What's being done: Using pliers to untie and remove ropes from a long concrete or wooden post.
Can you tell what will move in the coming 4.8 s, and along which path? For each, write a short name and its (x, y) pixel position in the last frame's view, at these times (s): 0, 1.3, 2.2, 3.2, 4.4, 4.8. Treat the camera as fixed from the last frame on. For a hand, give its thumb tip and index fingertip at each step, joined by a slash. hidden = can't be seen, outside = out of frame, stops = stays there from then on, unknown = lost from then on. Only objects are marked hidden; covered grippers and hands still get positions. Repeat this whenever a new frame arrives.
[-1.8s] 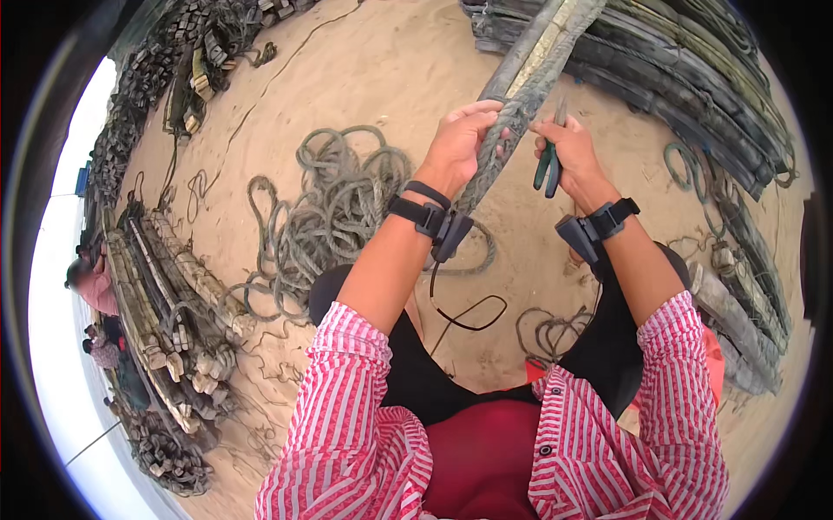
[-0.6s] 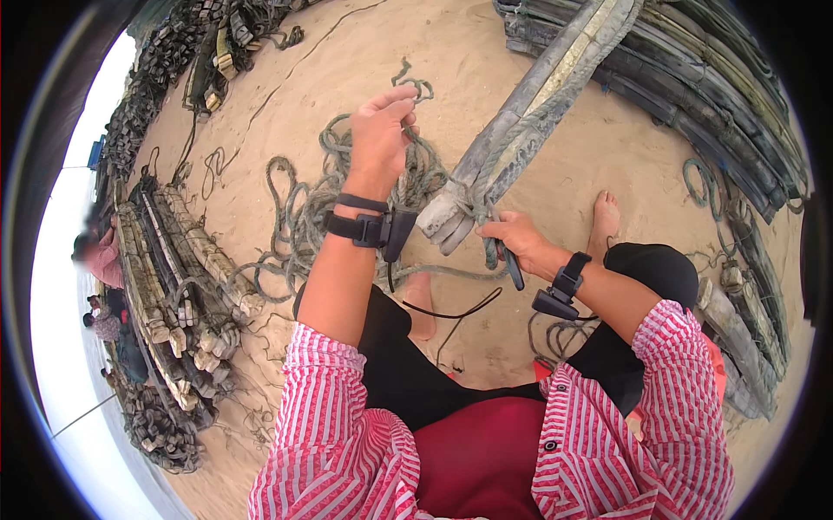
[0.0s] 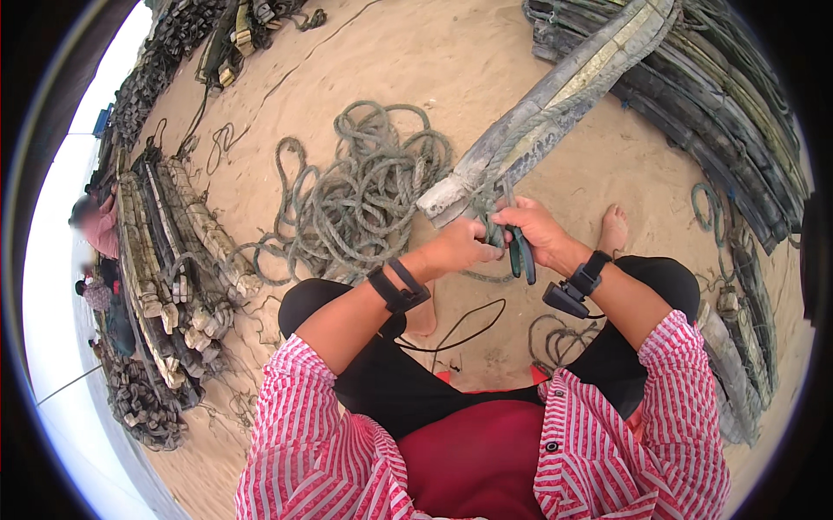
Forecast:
green-handled cutting pliers: (517, 237) (529, 227) (513, 218) (531, 232) (529, 235) (558, 191)
long weathered gray post: (583, 75) (583, 77) (591, 86) (593, 92) (587, 82) (586, 80)
thick gray-green rope: (492, 221) (485, 230) (466, 219) (503, 235) (502, 240) (479, 219)
thin teal twine piece: (489, 208) (518, 274) (485, 208) (503, 231) (506, 202) (511, 197)
thin gray twine piece: (466, 188) (462, 188) hidden (481, 203) hidden hidden
left hand: (495, 255)/(491, 253) (493, 213)/(497, 224) (462, 190)/(465, 196) (508, 243)/(519, 228) (491, 208)/(518, 208) (475, 217)/(470, 203)
right hand: (493, 211)/(495, 210) (514, 230)/(514, 221) (503, 220)/(507, 201) (503, 215)/(508, 213) (502, 204)/(492, 206) (534, 177)/(526, 174)

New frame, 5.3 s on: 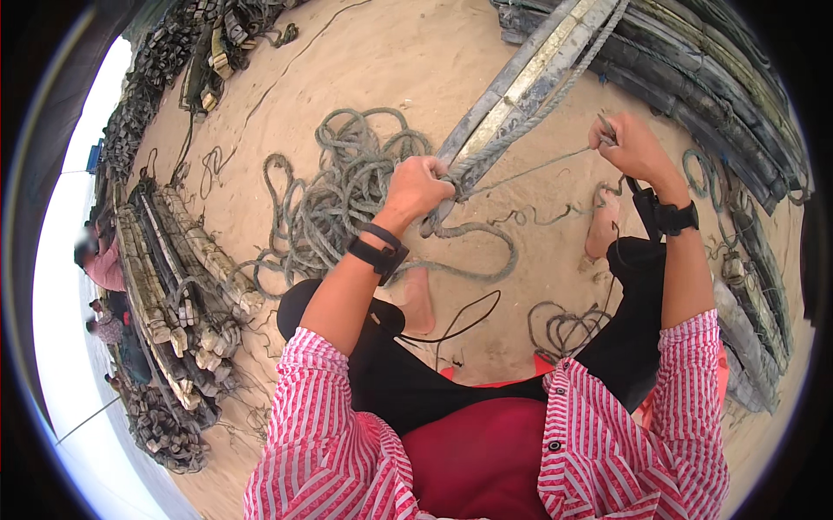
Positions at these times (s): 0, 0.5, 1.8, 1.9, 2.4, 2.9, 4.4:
green-handled cutting pliers: (609, 134) (487, 202) (534, 205) (538, 204) (522, 205) (522, 195) (680, 117)
long weathered gray post: (553, 55) (552, 61) (579, 46) (584, 43) (561, 43) (554, 49) (588, 2)
thick gray-green rope: (442, 208) (444, 209) (512, 217) (512, 219) (453, 209) (455, 202) (473, 195)
thin teal twine piece: (540, 166) (559, 170) hidden hidden hidden hidden hidden
thin gray twine piece: hidden hidden (484, 186) (484, 188) (441, 163) (470, 163) (554, 159)
left hand: (446, 190)/(439, 176) (450, 189)/(442, 175) (449, 157)/(476, 167) (451, 166)/(476, 169) (394, 135)/(387, 159) (422, 168)/(421, 161) (473, 201)/(454, 181)
right hand: (601, 146)/(595, 139) (480, 202)/(475, 182) (518, 203)/(516, 184) (523, 206)/(521, 185) (498, 186)/(492, 157) (485, 185)/(488, 172) (708, 99)/(694, 106)

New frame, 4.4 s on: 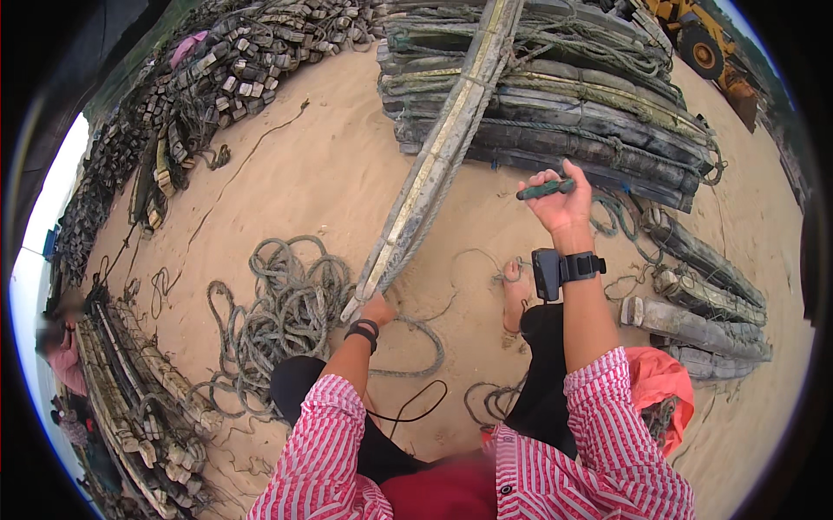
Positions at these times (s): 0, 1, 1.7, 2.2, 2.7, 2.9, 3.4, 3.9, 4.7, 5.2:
green-handled cutting pliers: (549, 186) (533, 183) (519, 190) (493, 220) (482, 196) (508, 173) (361, 282) (377, 357) (434, 277) (436, 276)
long weathered gray post: (469, 97) (431, 173) (439, 160) (445, 138) (446, 151) (450, 144) (354, 172) (381, 217) (394, 241) (393, 255)
thick gray-green rope: (393, 305) (397, 297) (406, 295) (454, 326) (449, 275) (469, 262) (338, 253) (358, 315) (322, 261) (332, 283)
left hand: (393, 311)/(374, 296) (394, 306)/(381, 296) (406, 320)/(396, 304) (448, 356)/(443, 355) (355, 318)/(358, 331) (345, 316)/(353, 324) (210, 315)/(209, 318) (357, 289)/(364, 300) (327, 263)/(336, 263) (337, 285)/(335, 291)
right hand: (574, 156)/(561, 170) (530, 159)/(516, 164) (513, 169)/(503, 170) (478, 198)/(481, 202) (462, 185)/(466, 182) (483, 164)/(483, 157) (367, 299)/(370, 277) (389, 373)/(384, 355) (417, 293)/(415, 278) (420, 290)/(420, 268)

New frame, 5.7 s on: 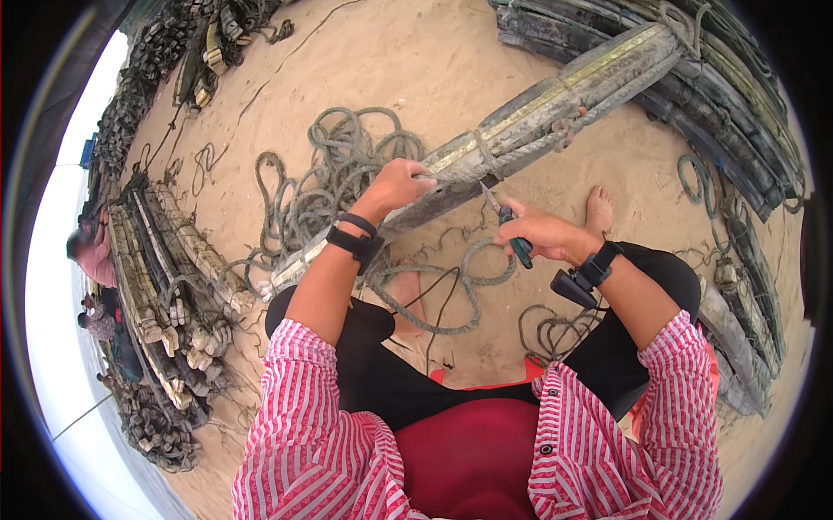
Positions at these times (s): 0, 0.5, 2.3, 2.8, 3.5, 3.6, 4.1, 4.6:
green-handled cutting pliers: (506, 218) (503, 217) (517, 193) (479, 209) (477, 211) (474, 207) (476, 206) (486, 200)
long weathered gray post: (487, 153) (490, 156) (464, 164) (468, 164) (475, 163) stops
thick gray-green rope: (423, 177) (427, 180) (390, 159) (396, 161) (424, 186) (421, 180) (426, 183) (429, 177)
left hand: (433, 182)/(427, 182) (428, 185)/(436, 175) (381, 168)/(386, 155) (394, 167)/(402, 161) (434, 194)/(422, 205) (434, 188)/(418, 185) (442, 182)/(434, 201) (439, 179)/(428, 196)
right hand: (498, 233)/(495, 205) (498, 236)/(492, 215) (532, 234)/(506, 203) (475, 221)/(473, 220) (474, 218)/(475, 219) (474, 214)/(474, 214) (474, 219)/(466, 210) (487, 211)/(480, 203)

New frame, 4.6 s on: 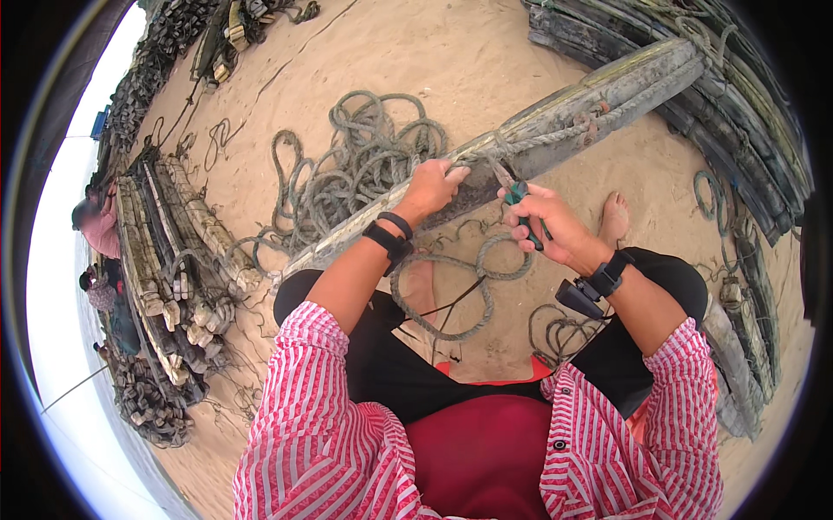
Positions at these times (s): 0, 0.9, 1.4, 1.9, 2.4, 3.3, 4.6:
green-handled cutting pliers: (515, 194) (506, 183) (527, 173) (522, 198) (532, 245) (489, 243) hidden
long weathered gray post: (505, 153) (503, 154) (503, 154) (499, 151) (500, 155) (456, 108) (446, 104)
thick gray-green rope: (456, 166) (448, 196) (451, 153) (448, 134) (445, 125) (428, 172) (446, 156)
left hand: (465, 170)/(453, 186) (468, 158)/(467, 180) (459, 159)/(437, 166) (446, 140)/(431, 154) (456, 125)/(450, 128) (416, 122)/(417, 116) (439, 95)/(438, 96)
right hand: (516, 205)/(509, 196) (509, 208)/(513, 175) (532, 185)/(517, 174) (537, 222)/(531, 199) (556, 256)/(552, 249) (507, 253)/(501, 241) (410, 233)/(414, 226)

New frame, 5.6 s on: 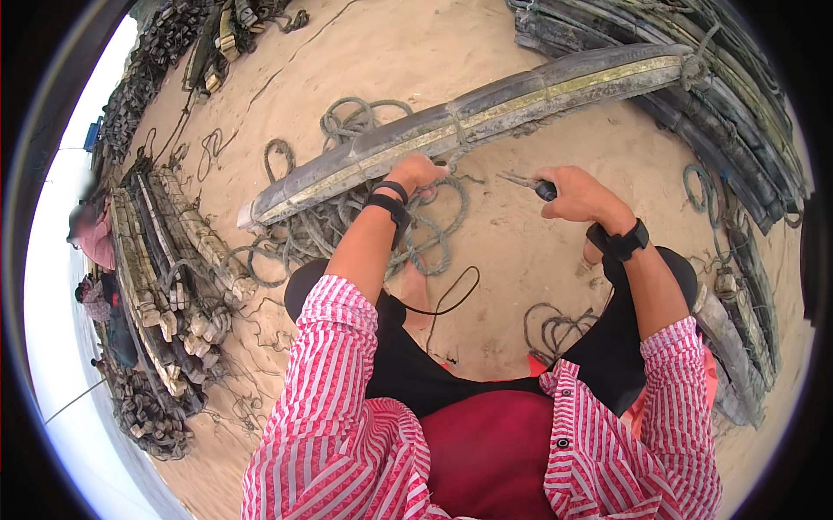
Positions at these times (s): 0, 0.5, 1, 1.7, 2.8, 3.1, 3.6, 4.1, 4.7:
green-handled cutting pliers: (539, 187) (559, 154) (548, 146) (484, 155) (655, 128) (529, 212) (476, 236) (469, 235) (480, 235)
long weathered gray post: (458, 126) (454, 127) (433, 180) (452, 173) (467, 243) (456, 247) stops
thick gray-green rope: (445, 169) (428, 175) (359, 199) (388, 187) (439, 194) (438, 195) (451, 197) (449, 186) (444, 194)
left hand: (449, 169)/(435, 183) (408, 193)/(402, 190) (353, 208)/(347, 197) (391, 194)/(383, 185) (425, 193)/(420, 184) (413, 197)/(415, 193) (435, 224)/(446, 210) (441, 241)/(437, 220) (431, 190)/(430, 181)
right hand: (548, 213)/(542, 192) (571, 171)/(570, 162) (556, 160)/(551, 138) (489, 173)/(489, 164) (644, 155)/(649, 111) (525, 239)/(525, 213) (485, 251)/(484, 240) (476, 249)/(478, 239) (486, 250)/(484, 233)

